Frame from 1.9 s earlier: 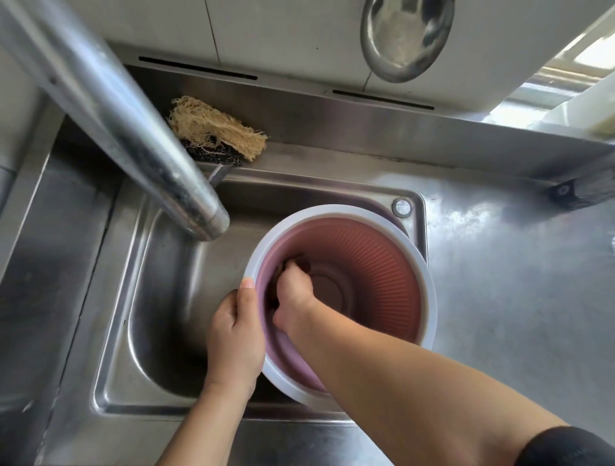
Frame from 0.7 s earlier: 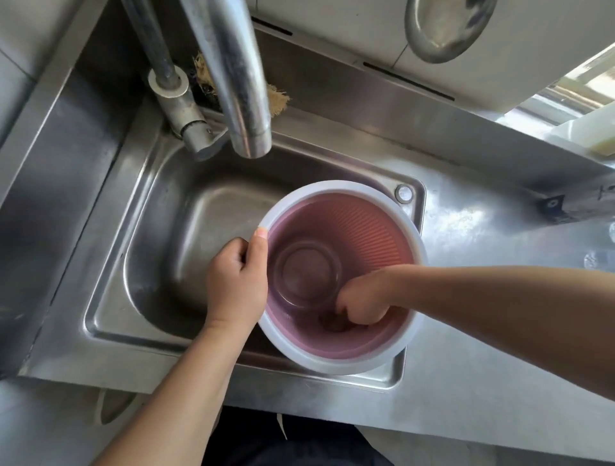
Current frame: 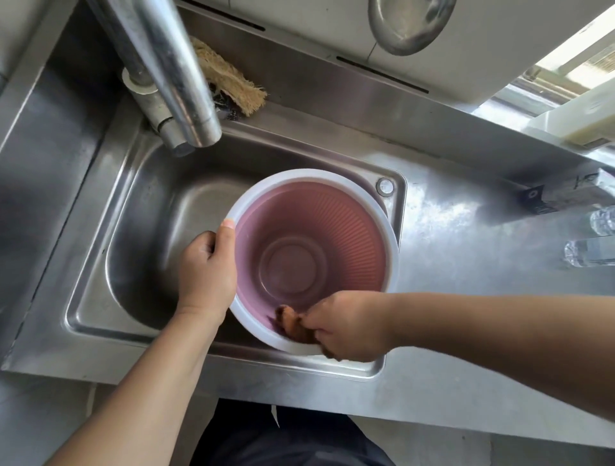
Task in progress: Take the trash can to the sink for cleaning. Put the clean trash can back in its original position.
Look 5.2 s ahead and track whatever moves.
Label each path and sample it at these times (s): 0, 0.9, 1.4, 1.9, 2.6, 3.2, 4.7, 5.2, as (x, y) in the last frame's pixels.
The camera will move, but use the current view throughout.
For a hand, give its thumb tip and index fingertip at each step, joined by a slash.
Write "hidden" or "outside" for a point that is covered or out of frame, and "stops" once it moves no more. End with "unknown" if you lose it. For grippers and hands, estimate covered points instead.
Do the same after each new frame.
pink trash can with white rim: (307, 261) (311, 258) (315, 256) (319, 266) (319, 270) (322, 268) outside outside
brown cleaning cloth: (296, 325) (289, 227) (261, 236) (302, 329) (422, 166) (424, 179) stops
left hand: (225, 220)/(231, 255) (224, 227)/(242, 254) (227, 228)/(248, 236) (233, 233)/(248, 266) (233, 234)/(251, 261) (240, 231)/(253, 244) outside outside
right hand: (317, 334)/(314, 333) (287, 221)/(289, 214) (256, 239)/(249, 241) (326, 340)/(335, 343) (398, 189)/(420, 168) (430, 280)/(445, 302) outside outside

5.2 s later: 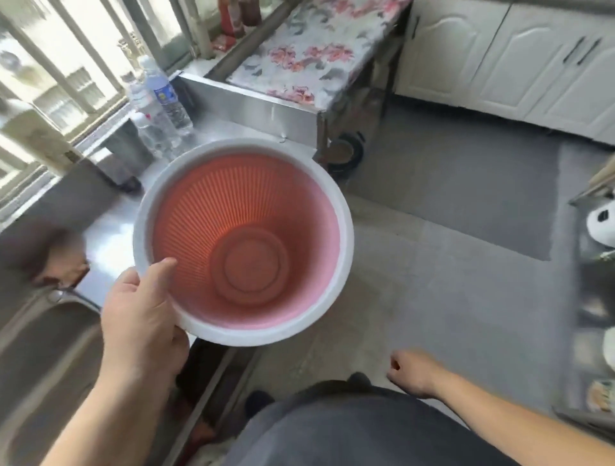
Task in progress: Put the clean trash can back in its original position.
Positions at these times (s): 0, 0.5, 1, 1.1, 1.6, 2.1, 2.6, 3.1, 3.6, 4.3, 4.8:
pink trash can with white rim: (244, 243) (373, 267) (377, 239) (383, 226) (429, 182) (458, 138) (438, 94) (453, 44) (440, 37) (417, 79) (408, 97)
left hand: (172, 259)/(177, 270) (335, 262)/(325, 271) (347, 245)/(345, 249) (355, 235)/(354, 238) (403, 193)/(401, 200) (432, 155)/(430, 162) (418, 114)/(419, 117) (435, 65)/(437, 69) (426, 59)/(426, 62) (408, 96)/(406, 96) (402, 112)/(398, 113)
right hand: (389, 371)/(399, 379) (483, 408)/(495, 421) (506, 313)/(519, 321) (516, 302)/(530, 311) (611, 279)/outside (577, 158)/(591, 159) (574, 122)/(585, 117) (569, 71)/(578, 65) (496, 28)/(502, 30) (458, 85)/(463, 79) (441, 106)/(443, 109)

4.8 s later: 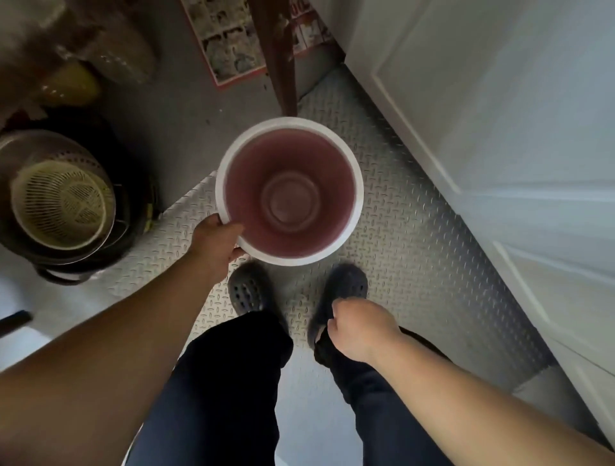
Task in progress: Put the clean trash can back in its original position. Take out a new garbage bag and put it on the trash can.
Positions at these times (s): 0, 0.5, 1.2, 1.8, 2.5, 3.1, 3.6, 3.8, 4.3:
pink trash can with white rim: (289, 191) (296, 194) (292, 208) stops
left hand: (245, 228)/(243, 215) (255, 223)/(253, 226) outside unknown
right hand: (332, 317)/(337, 321) (324, 311)/(333, 316) outside unknown

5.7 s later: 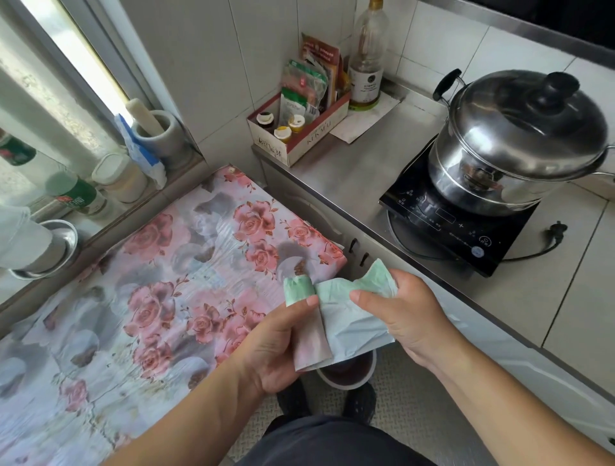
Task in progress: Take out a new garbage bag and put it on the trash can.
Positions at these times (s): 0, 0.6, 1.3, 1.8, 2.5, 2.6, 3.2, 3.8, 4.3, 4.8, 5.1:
roll of green garbage bags: (306, 322) (291, 317) (261, 315) (255, 305) (302, 313) (300, 318) (291, 326) (288, 330) (269, 321) (250, 307) (237, 299)
single green garbage bag: (356, 312) (359, 309) (370, 296) (376, 289) (349, 327) (347, 329) (340, 336) (337, 335) (334, 326) (341, 313) (353, 302)
left hand: (328, 302)/(345, 295) (307, 290)/(334, 289) (280, 299)/(305, 291) (234, 259)/(294, 279) (317, 300)/(338, 295) (314, 292)/(337, 298) (306, 305)/(321, 305) (317, 318)/(321, 303) (295, 309)/(298, 298) (267, 291)/(272, 290) (248, 283)/(247, 287)
right hand: (352, 296)/(353, 288) (378, 291)/(382, 285) (423, 270)/(423, 264) (444, 265)/(446, 257) (308, 291)/(310, 271) (308, 297)/(310, 279) (317, 313)/(319, 315) (324, 313)/(326, 317) (332, 306)/(337, 308) (355, 298)/(358, 302) (369, 289)/(373, 291)

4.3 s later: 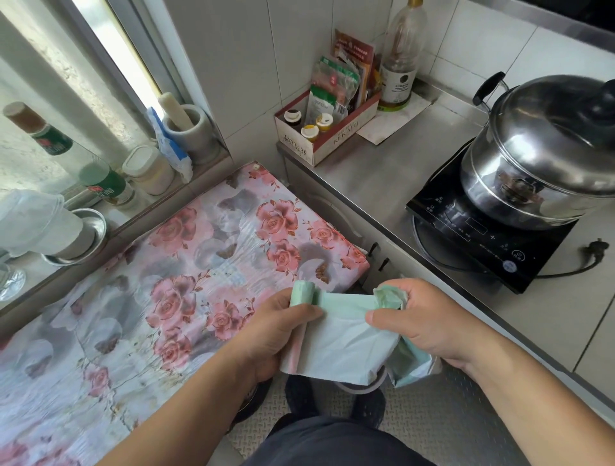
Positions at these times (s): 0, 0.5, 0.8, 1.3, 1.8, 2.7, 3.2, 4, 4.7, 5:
roll of green garbage bags: (296, 328) (275, 310) (261, 300) (241, 227) (253, 217) (248, 233) stops
single green garbage bag: (363, 338) (369, 324) (382, 313) (349, 325) (336, 315) (368, 301) (378, 297) (372, 294) (385, 335) (417, 350)
left hand: (322, 317)/(324, 305) (292, 295)/(297, 294) (271, 285)/(270, 288) (248, 229)/(235, 232) (263, 224)/(244, 223) (341, 290)/(354, 288) (285, 248)/(307, 242) (358, 257)/(386, 263) (354, 245)/(375, 260) (338, 250)/(326, 263)
right hand: (363, 318)/(370, 322) (385, 310)/(390, 315) (399, 301)/(403, 304) (360, 318)/(353, 314) (346, 305)/(341, 304) (397, 303)/(399, 294) (483, 314)/(470, 318) (407, 328)/(401, 299) (406, 327)/(409, 332) (426, 313)/(413, 309)

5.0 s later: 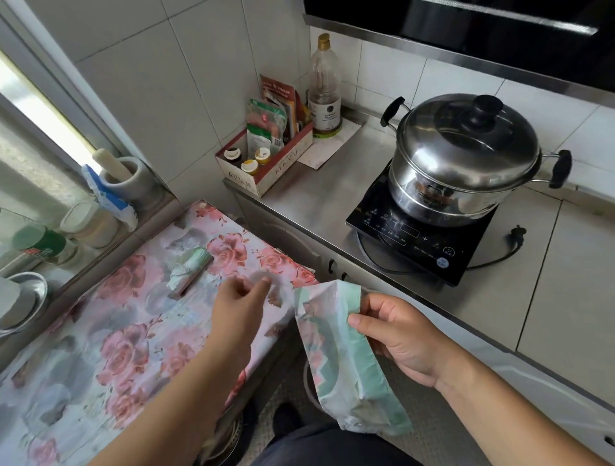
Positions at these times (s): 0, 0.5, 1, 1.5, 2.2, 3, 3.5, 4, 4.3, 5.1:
single green garbage bag: (344, 357) (358, 374) (358, 384) (352, 377) (360, 354) (335, 364) (330, 360) (332, 357) (340, 355) (353, 358)
left hand: (267, 275)/(257, 289) (350, 321)/(350, 328) (347, 330)/(350, 333) (330, 320)/(339, 320) (323, 344)/(313, 337) (318, 333)/(314, 337) (352, 366)/(348, 371) (294, 337)/(277, 349) (266, 325)/(257, 338) (337, 352)/(340, 343)
right hand: (347, 321)/(339, 319) (342, 328)/(349, 330) (336, 336)/(348, 336) (343, 326)/(356, 331) (386, 328)/(397, 332) (395, 318)/(398, 309) (331, 310)/(321, 304) (380, 304)/(388, 314) (429, 332)/(440, 330) (362, 357)/(363, 335)

